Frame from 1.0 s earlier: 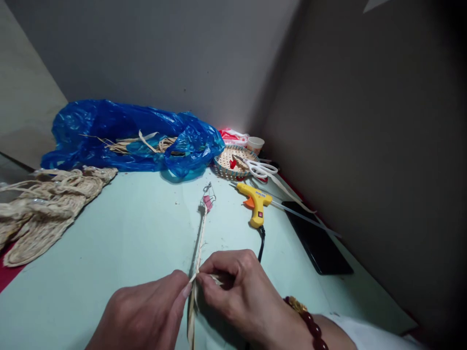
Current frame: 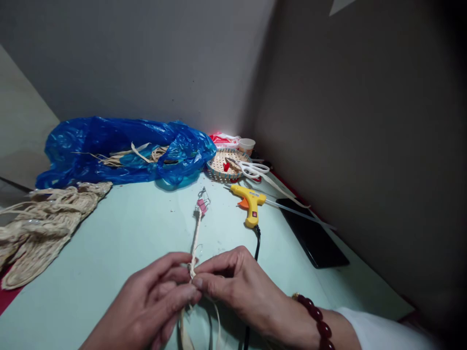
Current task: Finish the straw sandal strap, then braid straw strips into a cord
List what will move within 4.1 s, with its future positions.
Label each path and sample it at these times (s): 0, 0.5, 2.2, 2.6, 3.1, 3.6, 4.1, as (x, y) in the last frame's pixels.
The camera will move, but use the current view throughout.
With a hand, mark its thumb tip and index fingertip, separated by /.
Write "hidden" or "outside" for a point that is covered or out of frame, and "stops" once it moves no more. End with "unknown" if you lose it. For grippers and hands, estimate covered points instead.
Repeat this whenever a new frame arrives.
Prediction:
left hand: (200, 278)/(197, 273) (196, 280)/(195, 300) unknown
right hand: (193, 284)/(190, 311) (202, 286)/(199, 309) (180, 303)/(195, 273) (194, 284)/(188, 303) (200, 292)/(203, 296) (188, 290)/(191, 297) (183, 295)/(195, 293)

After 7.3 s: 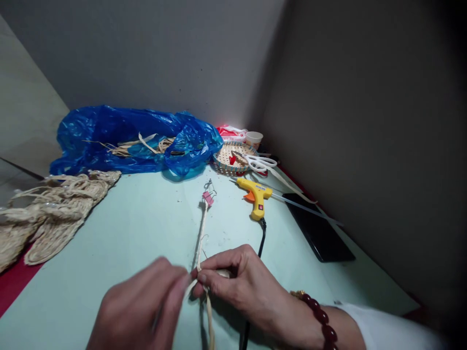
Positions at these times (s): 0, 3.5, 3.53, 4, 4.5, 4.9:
braided straw cord: (198, 261) hidden hidden hidden (158, 198) (189, 197)
pink binder clip: (208, 198) (196, 195) (196, 194) (198, 192) stops
right hand: (199, 276)/(198, 300) (203, 200)/(200, 196) (203, 200)/(200, 196) (204, 197)/(203, 195) (206, 192)/(205, 196) (208, 193)/(203, 197)

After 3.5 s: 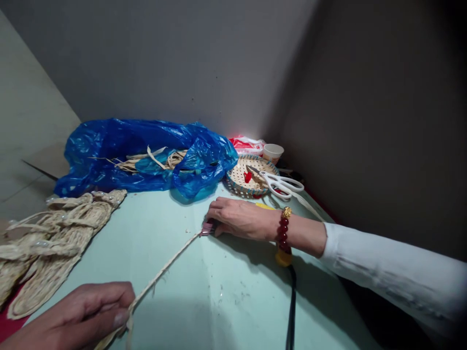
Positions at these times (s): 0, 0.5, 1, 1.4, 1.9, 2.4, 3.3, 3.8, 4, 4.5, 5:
braided straw cord: hidden hidden (162, 240) (198, 230) (195, 229) (204, 223) (201, 226) (200, 225) (203, 223) (205, 218) (204, 233)
right hand: (215, 234)/(211, 227) (216, 229)/(215, 226) (219, 223)/(217, 227) (220, 224)/(215, 228) (214, 227)/(217, 228) (218, 221)/(220, 227) (217, 222)/(218, 227) (215, 222)/(218, 228) (214, 222)/(219, 228) (216, 220)/(220, 228) (221, 224)/(216, 230)

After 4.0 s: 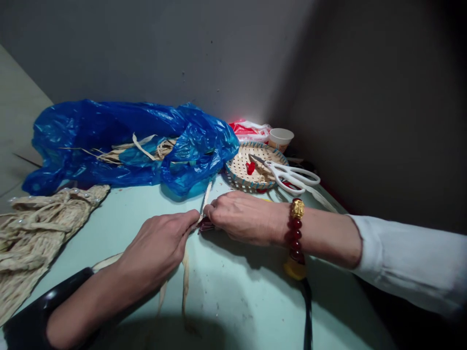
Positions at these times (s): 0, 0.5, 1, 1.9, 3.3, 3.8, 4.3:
braided straw cord: (198, 222) (200, 215) (198, 236) (211, 257) (215, 259) (217, 262) (220, 261)
pink binder clip: (206, 224) (205, 223) (204, 232) (222, 238) stops
left hand: (193, 224)/(191, 238) (190, 225)/(198, 235) (202, 237)/(197, 259) (223, 263)/(218, 258) (220, 299)/(223, 314) (221, 265)/(215, 273) (219, 261)/(207, 291)
right hand: (211, 221)/(218, 227) (213, 219)/(218, 228) (219, 224)/(214, 230) (217, 260)/(219, 288) (221, 268)/(216, 291) (219, 271)/(211, 287) (228, 272)/(226, 291)

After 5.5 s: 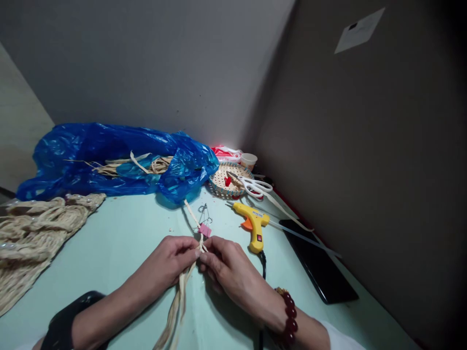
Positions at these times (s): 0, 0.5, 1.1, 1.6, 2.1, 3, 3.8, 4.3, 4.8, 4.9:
left hand: (207, 249)/(200, 266) (199, 250)/(191, 274) (197, 274)/(205, 283) (201, 247)/(199, 256) (204, 251)/(199, 266) (205, 255)/(191, 267) (207, 257)/(200, 269) (205, 259)/(195, 282) (201, 270)/(202, 284) (198, 278)/(202, 283)
right hand: (202, 250)/(200, 264) (208, 251)/(202, 264) (206, 254)/(203, 273) (206, 254)/(198, 269) (213, 259)/(219, 278) (208, 271)/(207, 284) (209, 254)/(204, 265) (210, 252)/(207, 264) (209, 255)/(203, 269) (208, 257)/(202, 266)

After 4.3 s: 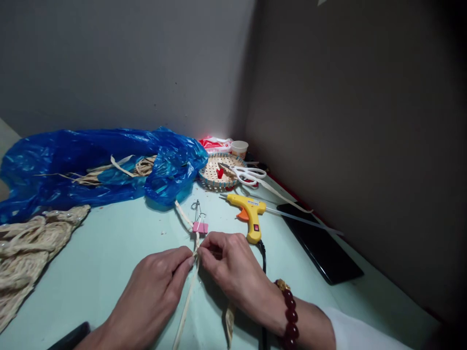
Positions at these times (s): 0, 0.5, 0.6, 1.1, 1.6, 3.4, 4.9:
left hand: (198, 259)/(190, 285) (197, 270)/(201, 285) (195, 279)/(202, 283) (200, 250)/(199, 264) (199, 254)/(183, 274) unknown
right hand: (205, 251)/(202, 264) (203, 255)/(198, 270) (203, 256)/(196, 268) (201, 257)/(195, 270) (206, 268)/(209, 283) (205, 262)/(210, 285) (200, 304)/(191, 293)

